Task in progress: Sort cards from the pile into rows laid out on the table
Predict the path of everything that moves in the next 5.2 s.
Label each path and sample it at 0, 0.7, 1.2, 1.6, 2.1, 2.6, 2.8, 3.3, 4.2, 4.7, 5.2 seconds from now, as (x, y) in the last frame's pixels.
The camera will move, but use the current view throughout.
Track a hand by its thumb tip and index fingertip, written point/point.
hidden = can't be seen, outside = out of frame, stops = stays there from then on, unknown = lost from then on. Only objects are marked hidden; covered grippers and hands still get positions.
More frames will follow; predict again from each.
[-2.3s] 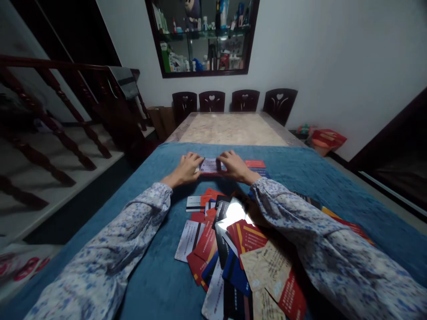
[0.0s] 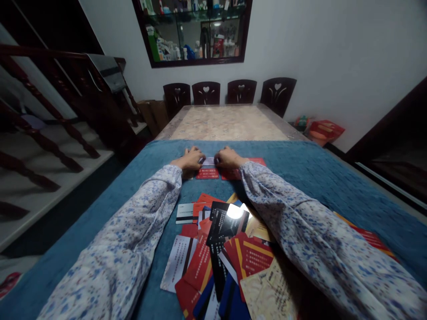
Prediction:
light gray-blue card with black stripe: (188, 213) (188, 213) (188, 213) (188, 213) (188, 213) (188, 213) (184, 213) (181, 210) (179, 206) stops
left hand: (201, 166)/(205, 163) (199, 165)/(204, 166) (199, 170)/(205, 165) (192, 183)/(200, 177) (184, 203)/(190, 197) (182, 219)/(188, 209) (183, 220)/(189, 211) (176, 217)/(182, 209) (169, 212)/(175, 206) (167, 208)/(175, 205) (165, 205)/(174, 202)
right hand: (217, 165)/(215, 163) (217, 166)/(215, 163) (216, 162)/(212, 158) (208, 174)/(205, 170) (200, 195)/(195, 189) (193, 210)/(190, 203) (191, 212)/(190, 207) (189, 216)/(188, 207) (189, 214)/(188, 204) (189, 202)/(191, 204) (192, 197)/(192, 200)

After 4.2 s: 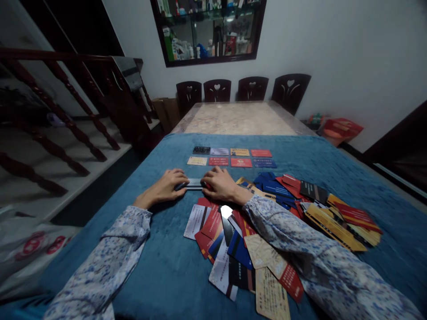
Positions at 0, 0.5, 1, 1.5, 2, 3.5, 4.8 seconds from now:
left hand: (186, 189)/(190, 186) (185, 185)/(191, 184) (184, 182)/(190, 181) (184, 183)/(192, 178) stops
right hand: (202, 191)/(201, 185) (202, 182)/(204, 184) (205, 178)/(204, 181) (207, 177)/(201, 175) (208, 181)/(200, 171) (203, 186)/(203, 176) (207, 187)/(206, 174)

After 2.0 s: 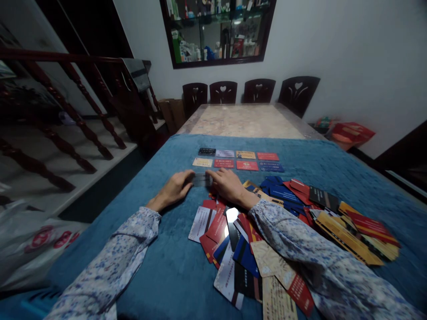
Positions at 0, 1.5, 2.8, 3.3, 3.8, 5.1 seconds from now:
light gray-blue card with black stripe: (202, 180) (202, 181) (204, 180) (209, 174) (220, 165) (225, 151)
left hand: (191, 184)/(195, 176) (190, 188)/(198, 178) (195, 189)/(197, 177) (200, 182)/(204, 171) (210, 171)/(214, 162) (217, 157)/(220, 150)
right hand: (213, 183)/(206, 173) (208, 188)/(208, 177) (212, 188)/(211, 176) (217, 183)/(217, 171) (227, 173)/(228, 165) (231, 159)/(232, 152)

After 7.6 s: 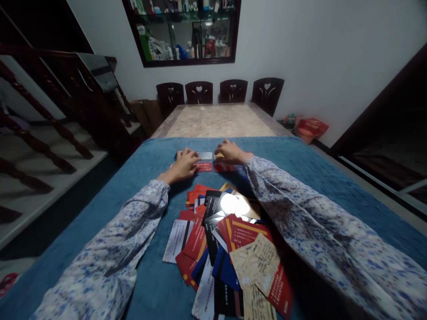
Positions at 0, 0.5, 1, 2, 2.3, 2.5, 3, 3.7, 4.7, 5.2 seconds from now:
black card with white text: (218, 209) (218, 209) (218, 209) (218, 205) (218, 203) (217, 201) (222, 190) (222, 189) (220, 187) (217, 184)
left hand: (199, 167)/(203, 163) (204, 179)/(209, 174) (225, 197)/(233, 193) (223, 196)/(220, 193) (219, 189)/(218, 188) (219, 187)/(217, 185) (227, 200)/(221, 186) (219, 195)/(219, 187) (210, 188)/(217, 187) (207, 181)/(210, 186)
right hand: (216, 161)/(214, 156) (221, 169)/(219, 165) (230, 175)/(228, 172) (227, 197)/(225, 191) (221, 192)/(222, 191) (220, 189)/(222, 189) (227, 180)/(229, 181) (226, 181)/(225, 180) (228, 184)/(222, 186) (227, 180)/(223, 184)

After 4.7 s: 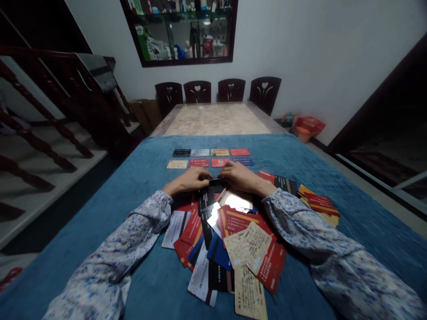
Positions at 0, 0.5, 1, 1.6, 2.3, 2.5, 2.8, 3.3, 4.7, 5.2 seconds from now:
black card with white text: (216, 181) (213, 178) (213, 173) (212, 173) (213, 172) (213, 172) (213, 171) (213, 169) (211, 167) (200, 158)
left hand: (207, 182)/(214, 181) (204, 176)/(207, 181) (198, 177)/(207, 178) (199, 175)/(206, 171) (200, 177)/(206, 168) (200, 176)/(206, 168) (200, 177)/(206, 167) (201, 177)/(207, 166) (201, 175)/(206, 163) (190, 166)/(195, 155)
right hand: (223, 178)/(219, 181) (223, 175)/(219, 179) (225, 172)/(217, 167) (225, 172)/(219, 167) (225, 176)/(219, 166) (226, 175)/(219, 165) (225, 175)/(218, 165) (225, 174)/(216, 163) (222, 176)/(216, 164) (210, 167)/(207, 156)

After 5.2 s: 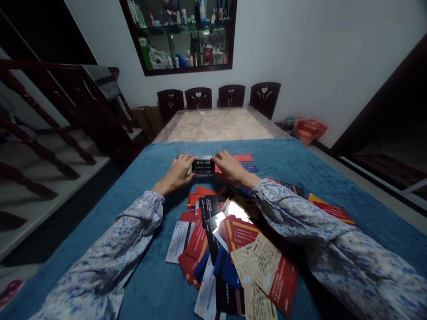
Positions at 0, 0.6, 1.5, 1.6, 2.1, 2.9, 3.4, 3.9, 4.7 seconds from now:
black card with white text: (203, 165) (189, 161) (183, 160) stops
left hand: (193, 173)/(198, 161) (180, 168)/(185, 159) (176, 166)/(181, 158) (177, 165)/(182, 158) (177, 165)/(182, 158) (177, 165)/(183, 158) (176, 165)/(183, 157) (180, 161)/(184, 156) (198, 170)/(201, 172)
right hand: (214, 174)/(211, 163) (197, 169)/(198, 160) (192, 165)/(192, 159) (192, 165)/(193, 159) (192, 165)/(192, 160) (192, 164)/(191, 159) (192, 164)/(191, 159) (197, 158)/(196, 157) (214, 166)/(215, 168)

